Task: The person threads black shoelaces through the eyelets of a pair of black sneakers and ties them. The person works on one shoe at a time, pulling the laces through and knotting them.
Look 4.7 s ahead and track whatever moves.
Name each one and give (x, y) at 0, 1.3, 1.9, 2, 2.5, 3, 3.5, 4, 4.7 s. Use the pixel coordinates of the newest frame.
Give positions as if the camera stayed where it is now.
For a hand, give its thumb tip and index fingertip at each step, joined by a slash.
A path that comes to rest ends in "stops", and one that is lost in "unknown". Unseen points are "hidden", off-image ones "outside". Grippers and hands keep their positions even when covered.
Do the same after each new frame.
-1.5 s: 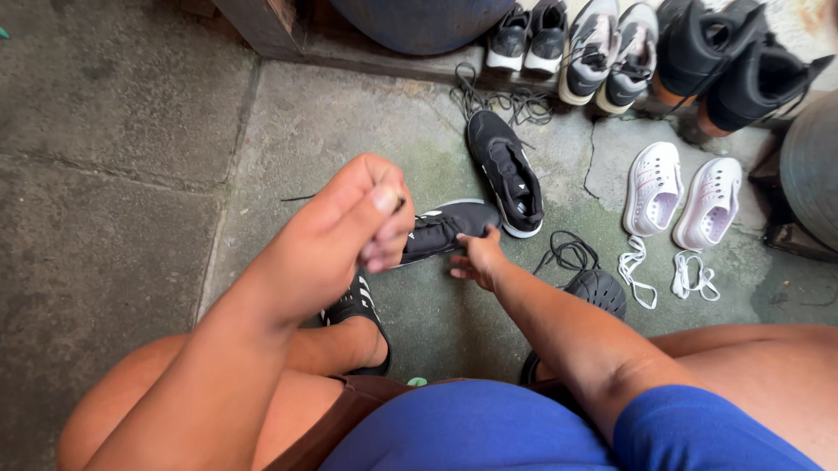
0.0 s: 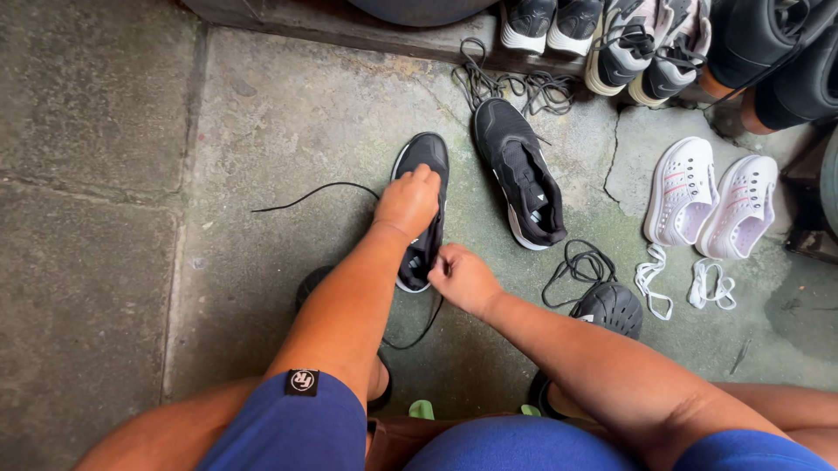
black sneaker with white stripes: (422, 209) (420, 379) (420, 379) (420, 379) (420, 379) (420, 379) (420, 379) (420, 379) (437, 212)
black shoelace: (416, 209) (424, 234) (463, 285) (479, 281) (470, 218) (466, 195) (454, 228) (483, 280) (459, 251)
left hand: (430, 193)/(429, 187) (389, 159)/(382, 170) (489, 174)/(523, 198) (490, 159)/(522, 166) (523, 43)/(534, 11) outside (532, 28)/(531, 6) (604, 124)/(601, 111) (451, 183)/(449, 160)
right hand: (433, 268)/(442, 267) (524, 270)/(519, 275) (613, 204)/(547, 195) (639, 214)/(579, 183) (574, 74)/(558, 34) (532, 16)/(553, 23) (540, 70)/(562, 78) (660, 17)/outside (490, 160)/(489, 160)

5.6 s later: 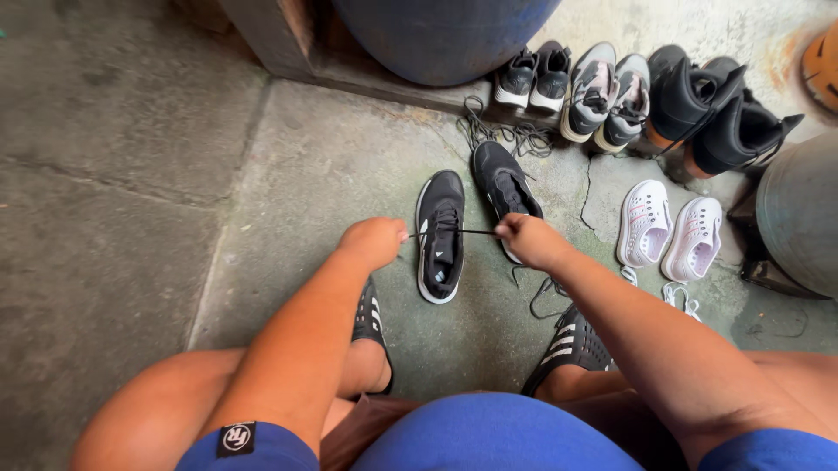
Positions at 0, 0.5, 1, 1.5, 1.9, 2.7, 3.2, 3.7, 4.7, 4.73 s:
black sneaker with white stripes: (440, 235) (440, 235) (440, 235) (441, 246) (443, 245) (441, 245) (443, 243) (444, 250) stops
black shoelace: (448, 232) (435, 257) (435, 236) (436, 236) (425, 239) (427, 234) (430, 234) (443, 242) (465, 270) (464, 270)
left hand: (402, 235)/(398, 237) (402, 273)/(395, 282) (369, 232)/(373, 225) (424, 247)/(424, 247) (427, 244)/(427, 236) (426, 251)/(430, 243) (437, 257)/(433, 248) (437, 268)/(430, 249) (452, 257)/(448, 261) (451, 264)/(450, 262)
right hand: (495, 229)/(499, 231) (425, 288)/(427, 290) (449, 274)/(448, 269) (448, 253)/(446, 235) (444, 256)/(442, 248) (442, 260)/(441, 250) (443, 259)/(445, 253) (474, 285)/(477, 280) (459, 263)/(466, 245) (460, 262)/(467, 248)

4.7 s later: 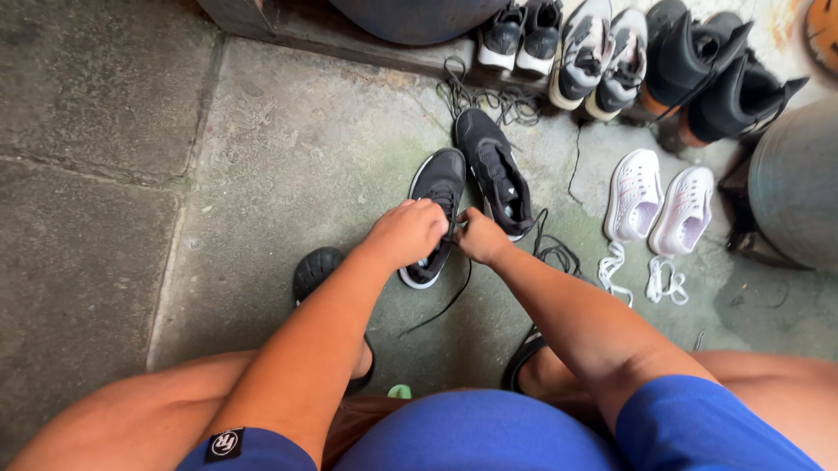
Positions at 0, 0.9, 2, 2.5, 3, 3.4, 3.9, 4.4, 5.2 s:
black sneaker with white stripes: (435, 215) (460, 300) (429, 218) (426, 214) (426, 215) (425, 216) (428, 217) (422, 211) (435, 219)
black shoelace: (453, 235) (482, 271) (430, 205) (419, 203) (420, 202) (423, 208) (425, 209) (422, 208) (377, 317)
left hand: (439, 231)/(438, 228) (308, 135)/(274, 120) (449, 247)/(443, 233) (448, 244)/(442, 234) (447, 245)/(443, 234) (448, 237)/(442, 235) (448, 236)/(437, 232) (423, 275)/(416, 260) (464, 422)/(486, 415)
right hand: (448, 227)/(456, 211) (638, 256)/(608, 274) (455, 225)/(451, 219) (455, 222)/(441, 224) (452, 221)/(438, 227) (450, 229)/(446, 227) (451, 229)/(449, 223) (433, 228)/(455, 231) (436, 298)/(426, 263)

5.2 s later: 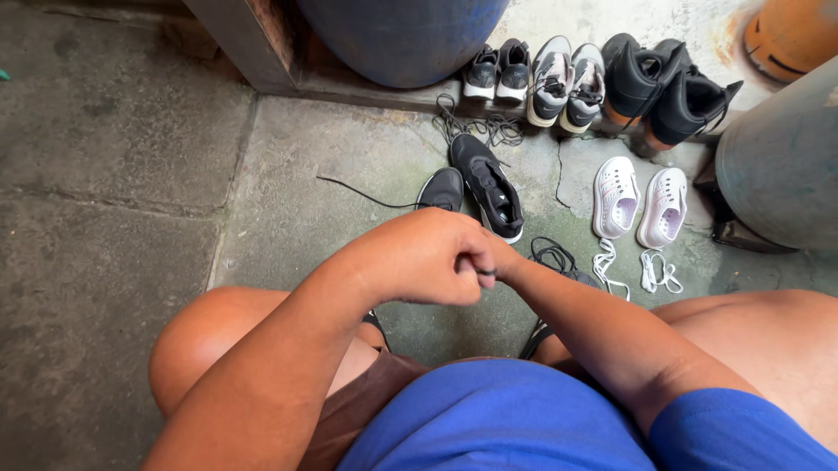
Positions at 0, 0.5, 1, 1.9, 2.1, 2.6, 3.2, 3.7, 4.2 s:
black sneaker with white stripes: (441, 196) (423, 238) (443, 210) (439, 252) (439, 252) (439, 252) (439, 252) (438, 211) (441, 225)
black shoelace: (399, 205) (433, 216) (483, 149) (461, 169) (461, 172) (459, 180) (439, 240) (443, 207) (445, 218)
left hand: (464, 276)/(481, 278) (460, 164)/(469, 170) (444, 195)/(427, 199) (471, 108)/(475, 108) (475, 104)/(479, 105) (475, 109)/(473, 103) (493, 234)/(503, 206) (449, 231)/(441, 226) (402, 214)/(400, 223)
right hand: (449, 266)/(438, 239) (501, 182)/(481, 197) (528, 117)/(518, 126) (505, 93)/(511, 89) (503, 100)/(510, 96) (487, 99)/(495, 93) (453, 127)/(453, 110) (444, 254)/(457, 239) (477, 221)/(480, 229)

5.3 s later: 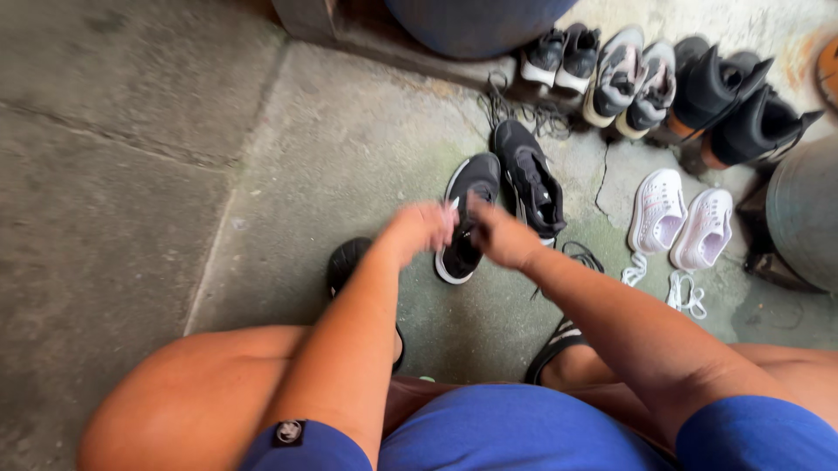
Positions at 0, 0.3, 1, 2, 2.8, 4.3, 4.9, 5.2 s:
black shoelace: (471, 212) (481, 216) (482, 212) (482, 218) (501, 211) (476, 208) stops
left hand: (448, 214)/(452, 222) (462, 237)/(462, 234) (469, 223)/(467, 218) (472, 239)/(468, 230) (472, 221)/(477, 215) (475, 245)/(468, 234) (474, 242)/(470, 235) (475, 239)/(475, 232)
right hand: (474, 232)/(469, 197) (487, 254)/(490, 248) (478, 237)/(479, 239) (491, 244)/(498, 245) (593, 258)/(583, 263) (502, 233)/(500, 236) (488, 234)/(491, 232) (490, 233)/(494, 230)

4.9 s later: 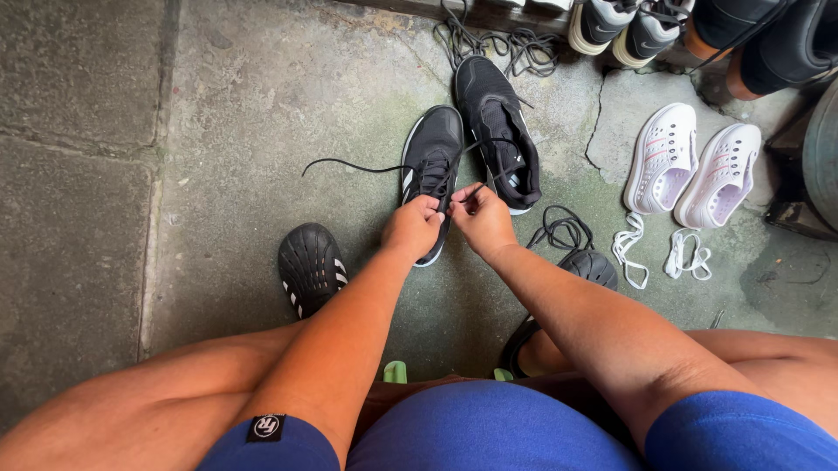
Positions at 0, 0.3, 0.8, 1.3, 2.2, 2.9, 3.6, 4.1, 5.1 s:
black sneaker with white stripes: (429, 183) (431, 182) (428, 181) (433, 177) (427, 178) (425, 170) (422, 111) (608, 116) (595, 200)
black shoelace: (433, 173) (435, 172) (432, 172) (433, 165) (430, 225) (421, 194) (406, 117) (486, 126) (478, 176)
left hand: (439, 216)/(436, 206) (439, 213)/(440, 203) (438, 211)/(434, 210) (412, 223)/(408, 217) (421, 286)/(416, 292) (431, 201)/(437, 207) (379, 146)/(373, 147) (389, 49)/(441, 38) (327, 31)/(407, 62)
right hand: (453, 206)/(458, 203) (457, 203)/(463, 199) (453, 212)/(460, 204) (441, 205)/(449, 182) (434, 201)/(453, 175) (515, 181)/(502, 198) (545, 214)/(523, 172) (553, 274)/(702, 18) (509, 275)/(596, 171)

